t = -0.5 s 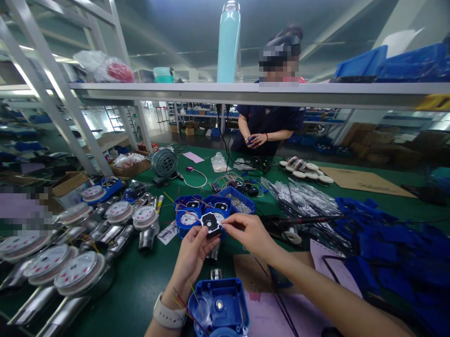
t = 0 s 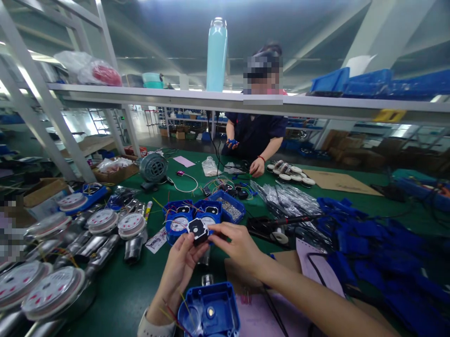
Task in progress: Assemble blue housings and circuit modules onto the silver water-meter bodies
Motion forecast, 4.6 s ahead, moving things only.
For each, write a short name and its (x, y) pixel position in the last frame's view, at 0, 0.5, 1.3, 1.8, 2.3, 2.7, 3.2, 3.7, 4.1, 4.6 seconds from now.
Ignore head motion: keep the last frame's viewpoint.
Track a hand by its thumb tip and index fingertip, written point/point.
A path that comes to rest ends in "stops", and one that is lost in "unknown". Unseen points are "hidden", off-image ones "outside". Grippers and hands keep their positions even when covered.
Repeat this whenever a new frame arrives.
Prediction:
black circuit module with wires: (198, 230) (195, 232) (200, 239) (197, 239) (189, 241) (190, 235) (192, 242) (190, 240) (189, 239) (186, 237)
left hand: (195, 233)/(195, 233) (191, 234)/(195, 229) (195, 236)/(203, 236) (193, 237)/(200, 235) (191, 239)/(191, 235) (191, 237)/(191, 232) (192, 240)/(196, 238) (190, 238)/(194, 235) (187, 238)/(192, 234) (184, 233)/(191, 240)
right hand: (211, 236)/(205, 230) (212, 238)/(205, 231) (211, 225)/(211, 227) (210, 239)/(201, 233) (226, 210)/(228, 206) (225, 200)/(227, 199) (201, 229)/(203, 227) (204, 240)/(198, 238) (207, 243)/(201, 238) (227, 212)/(229, 210)

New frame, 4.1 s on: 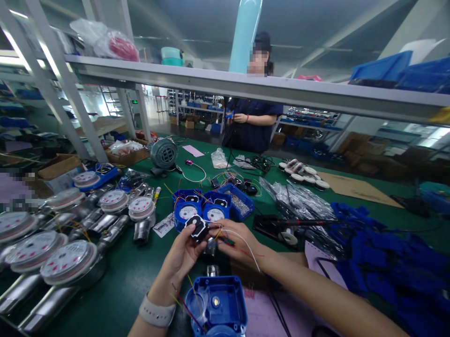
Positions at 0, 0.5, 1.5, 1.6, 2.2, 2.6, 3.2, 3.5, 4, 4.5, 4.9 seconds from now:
black circuit module with wires: (198, 227) (195, 226) (200, 230) (196, 228) (230, 225) (246, 227) (238, 247) (235, 247) (231, 253) (231, 283) (229, 302)
left hand: (195, 227)/(201, 223) (193, 222)/(200, 229) (199, 225)/(203, 234) (197, 223)/(200, 233) (205, 207)/(219, 222) (230, 205)/(230, 231) (165, 229)/(179, 221) (224, 271)/(222, 226) (214, 276)/(220, 239) outside/(222, 261) outside/(174, 326)
right hand: (217, 234)/(210, 228) (235, 205)/(237, 204) (213, 233)/(206, 231) (213, 241)/(200, 231) (228, 230)/(222, 215) (246, 229)/(237, 211) (241, 251)/(229, 244) (234, 248)/(225, 244) (229, 257)/(223, 253) (234, 282)/(227, 268) (232, 318)/(221, 294)

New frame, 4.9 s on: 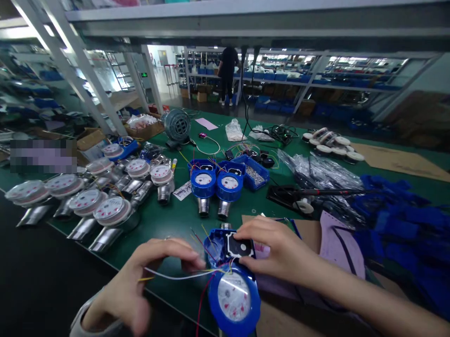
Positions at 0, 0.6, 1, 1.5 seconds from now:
left hand: (140, 303)/(194, 251) (229, 231)/(228, 228) (235, 253)/(229, 248) (233, 252)/(228, 243)
right hand: (242, 257)/(233, 240) (241, 261)/(233, 244) (234, 238)/(236, 232) (230, 246)/(237, 244)

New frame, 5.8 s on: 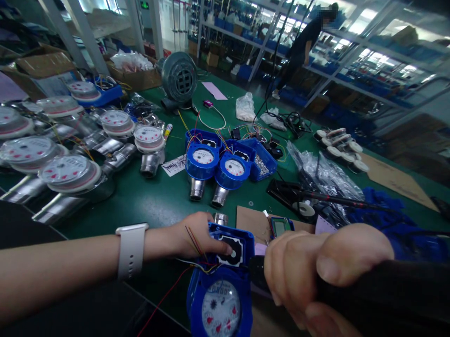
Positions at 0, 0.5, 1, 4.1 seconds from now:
left hand: (231, 253)/(217, 243) (231, 252)/(216, 241) (232, 253)/(215, 241) (231, 243)/(222, 237)

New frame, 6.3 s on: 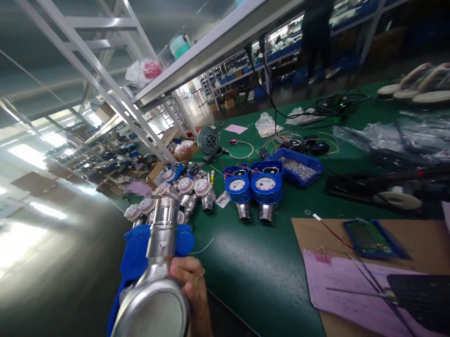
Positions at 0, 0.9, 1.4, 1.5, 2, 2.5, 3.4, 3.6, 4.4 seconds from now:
black circuit module with wires: hidden (233, 236) (233, 235) (233, 235) (235, 237) (238, 240) (240, 237) (238, 235) (219, 213)
water meter with blue housing: hidden (235, 264) (236, 263) (236, 263) (238, 263) (243, 267) (246, 268) (244, 266) (223, 232)

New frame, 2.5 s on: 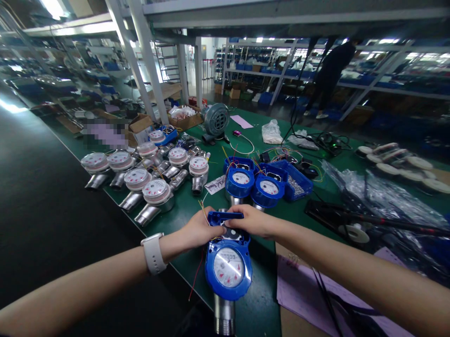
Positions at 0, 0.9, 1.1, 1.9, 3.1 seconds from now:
black circuit module with wires: (230, 231) (230, 229) (229, 226) (213, 198) (222, 153)
water meter with blue housing: (229, 258) (228, 260) (227, 257) (210, 218) (219, 162)
water meter with blue housing: (240, 179) (240, 179) (240, 179) (238, 178) (243, 161)
left hand: (226, 231)/(219, 222) (229, 233)/(220, 222) (228, 228)/(218, 216) (208, 219)/(206, 216) (217, 156)/(220, 158)
right hand: (226, 225)/(226, 223) (232, 238)/(230, 225) (232, 232)/(230, 216) (239, 214)/(236, 181) (236, 191)/(239, 170)

